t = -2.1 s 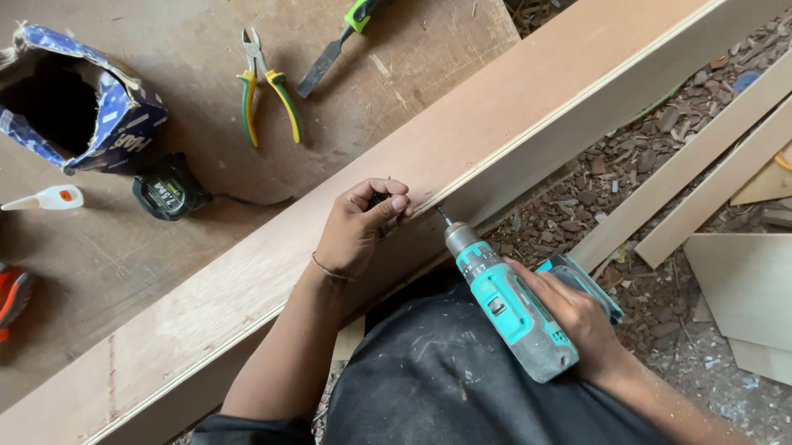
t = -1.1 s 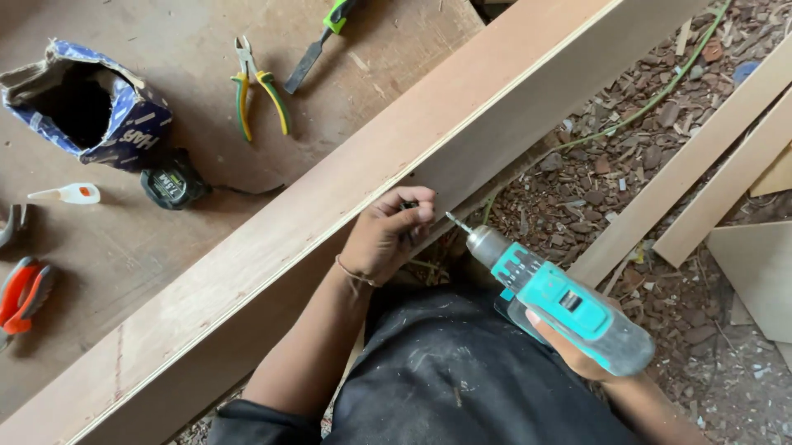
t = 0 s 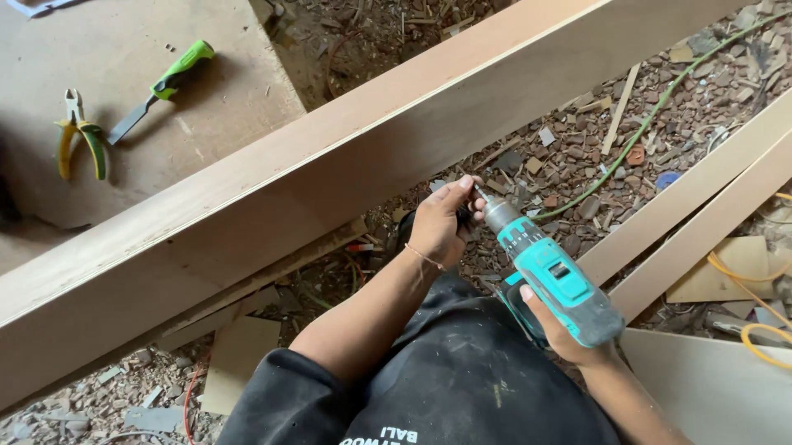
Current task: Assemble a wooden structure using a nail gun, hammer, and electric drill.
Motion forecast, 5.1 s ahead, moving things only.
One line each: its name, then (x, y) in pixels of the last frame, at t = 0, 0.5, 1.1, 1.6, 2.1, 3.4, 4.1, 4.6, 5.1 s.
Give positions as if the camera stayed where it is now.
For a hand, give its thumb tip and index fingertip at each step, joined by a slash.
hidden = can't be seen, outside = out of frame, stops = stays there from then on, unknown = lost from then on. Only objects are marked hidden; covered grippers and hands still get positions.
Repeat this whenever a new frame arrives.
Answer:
teal cordless drill: (554, 279) (533, 189) (524, 175) (520, 171) (521, 168) (503, 168) (499, 162) (496, 160) (511, 153)
bunch of black screws: (464, 216) (447, 155) (442, 145) (440, 142) hidden hidden hidden hidden hidden
black screw: (468, 179) (453, 118) (448, 119) (447, 118) (443, 96) (438, 102) stops
left hand: (467, 180)/(478, 186) (450, 122)/(460, 123) (446, 114)/(456, 117) (444, 115)/(457, 120) (406, 39)/(386, 67) (403, 47)/(389, 76) (403, 47)/(391, 74) (405, 49)/(392, 75) (399, 45)/(390, 67)
right hand: (527, 291)/(528, 273) (514, 213)/(518, 198) (514, 190)/(516, 157) (516, 188)/(516, 150) (513, 179)/(512, 143) (502, 187)/(504, 129) (498, 181)/(500, 119) (498, 178)/(496, 122) (508, 167)/(510, 117)

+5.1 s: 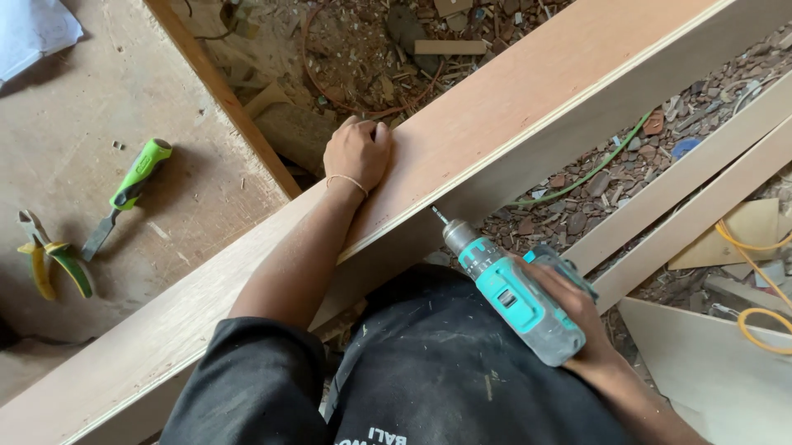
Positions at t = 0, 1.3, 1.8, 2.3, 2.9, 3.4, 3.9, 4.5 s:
teal cordless drill: (515, 297) outside outside outside outside outside outside outside
black screw: hidden (680, 157) (748, 31) (700, 19) (699, 35) (710, 30) outside outside
left hand: (383, 123)/(375, 139) (691, 143)/(685, 140) (769, 33)/(775, 35) (712, 27)/(720, 21) (716, 40)/(721, 39) (738, 34)/(741, 35) (744, 18)/(725, 32) outside/(618, 2)
right hand: (512, 304)/(514, 257) (769, 243)/(768, 222) outside outside outside outside outside outside

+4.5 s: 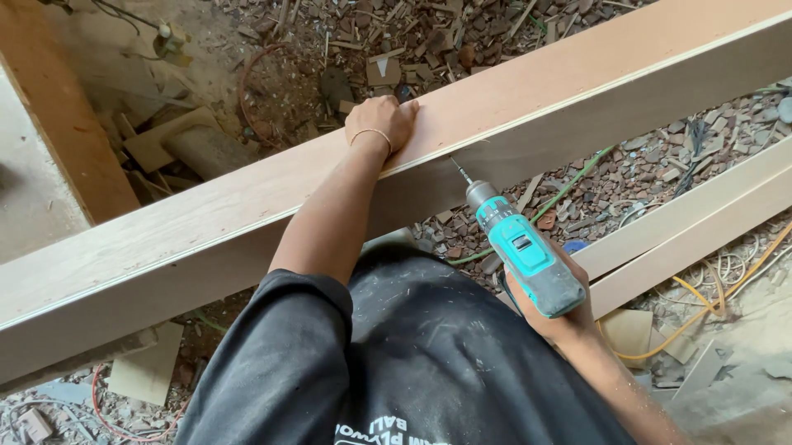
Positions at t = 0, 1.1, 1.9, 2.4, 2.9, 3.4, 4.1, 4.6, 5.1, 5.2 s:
teal cordless drill: (525, 253) (504, 246) (501, 238) (498, 238) (539, 221) (668, 218) outside outside outside outside
bunch of black screws: hidden hidden hidden hidden hidden (547, 106) (748, 113) (773, 103) (749, 94) (745, 94)
black screw: (455, 163) (450, 159) (450, 158) (450, 158) (452, 145) stops
black screw: hidden hidden hidden hidden hidden (575, 101) (782, 89) outside (769, 59) (765, 60)
left hand: (416, 101)/(393, 117) (414, 100)/(394, 118) (413, 99)/(398, 115) (414, 100)/(394, 116) (397, 74)/(399, 79) (561, 80)/(566, 77) (780, 80)/(778, 88) outside (784, 68)/(783, 69) (779, 67)/(776, 67)
right hand: (511, 267)/(515, 239) (500, 263)/(506, 222) (499, 253)/(504, 208) (503, 260)/(504, 202) (539, 241)/(542, 181) (628, 219)/(631, 202) outside outside outside outside

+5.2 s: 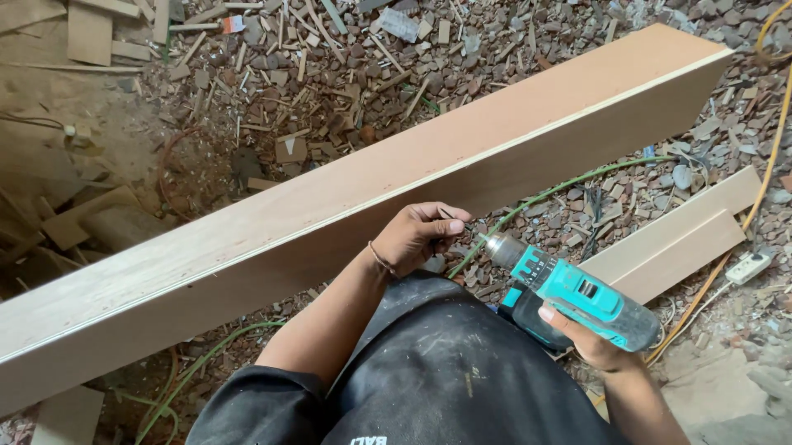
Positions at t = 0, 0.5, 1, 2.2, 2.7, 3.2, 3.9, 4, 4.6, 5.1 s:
teal cordless drill: (577, 297) (576, 284) (566, 288) (533, 279) (529, 275) (531, 266) (527, 265) (526, 265) (522, 261) (520, 255)
bunch of black screws: (437, 244) (443, 237) (448, 232) (464, 214) (462, 213) hidden hidden hidden hidden hidden
black screw: (450, 214) (463, 230) (462, 195) (466, 179) (465, 178) (465, 172) stops
left hand: (458, 223)/(465, 219) (453, 226)/(449, 224) (468, 205)/(463, 214) (470, 182)/(477, 190) (469, 182)/(477, 188) (425, 84)/(422, 101) (425, 109)/(418, 117) stops
right hand: (550, 312)/(553, 295) (545, 308)/(539, 282) (535, 307)/(532, 283) (514, 285)/(522, 273) (511, 284)/(521, 272) (513, 279)/(521, 264) (511, 275)/(517, 256) (512, 275)/(517, 256) (511, 273)/(514, 251) (509, 273)/(512, 249)

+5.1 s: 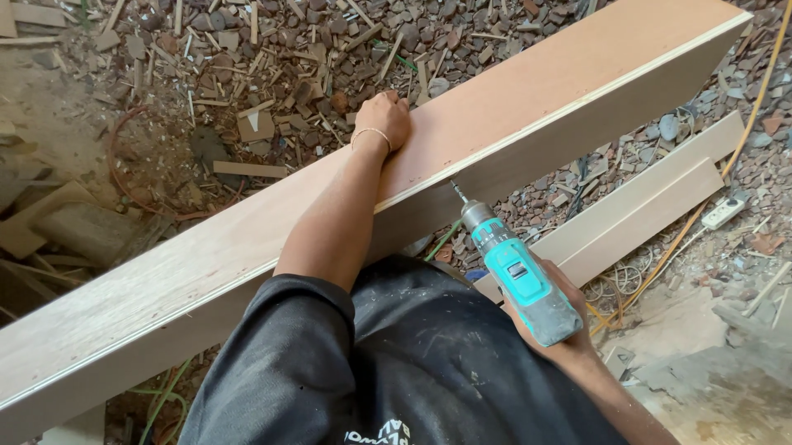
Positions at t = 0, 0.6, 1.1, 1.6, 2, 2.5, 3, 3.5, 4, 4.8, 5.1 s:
teal cordless drill: (520, 277) (516, 271) (509, 269) (513, 268) (601, 301) (681, 311) (770, 205) outside outside outside outside
bunch of black screws: hidden hidden hidden hidden (459, 138) (593, 214) (685, 124) (681, 95) hidden hidden hidden
black screw: hidden hidden hidden hidden hidden (602, 194) (687, 87) (683, 66) (689, 60) (738, 29) (746, 22)
left hand: (404, 100)/(397, 107) (405, 100)/(397, 110) (406, 101)/(396, 111) (401, 95)/(394, 108) (477, 104)/(484, 99) (622, 181)/(611, 186) (701, 91)/(711, 97) (698, 66)/(708, 70) (708, 54)/(718, 63) outside outside/(599, 3)
right hand: (508, 294)/(512, 272) (507, 285)/(510, 259) (507, 284)/(507, 251) (524, 269)/(516, 222) (572, 304)/(585, 280) (643, 309)/(649, 300) (720, 215)/(733, 196) (752, 170)/(759, 152) (786, 156)/outside outside outside

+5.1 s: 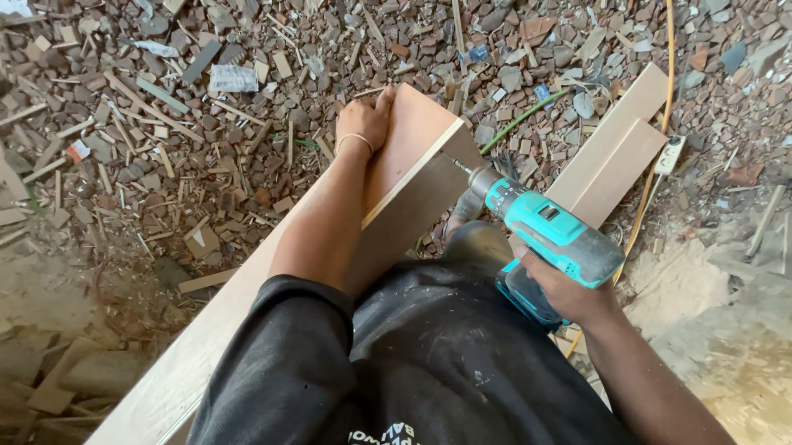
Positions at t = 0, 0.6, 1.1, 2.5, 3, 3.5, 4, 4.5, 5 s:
teal cordless drill: (549, 231) (540, 226) (535, 222) (514, 223) (536, 265) (570, 287) (574, 275) (577, 236) (575, 233)
bunch of black screws: hidden hidden hidden hidden (357, 119) (469, 221) (483, 215) (485, 195) (481, 207)
black screw: hidden hidden hidden hidden hidden (482, 205) (492, 196) (484, 160) (489, 158)
left hand: (390, 88)/(380, 113) (390, 90)/(377, 118) (388, 89)/(376, 116) (391, 88)/(374, 117) (349, 95)/(363, 91) (478, 188)/(479, 197) (494, 185)/(490, 192) (486, 167)/(497, 169) (480, 167)/(492, 182)
right hand: (518, 248)/(515, 238) (511, 243)/(510, 241) (508, 239)/(506, 231) (509, 236)/(513, 204) (523, 277)/(536, 244) (548, 295)/(550, 277) (553, 286)/(555, 271) (550, 251)/(550, 234) (548, 250)/(549, 233)

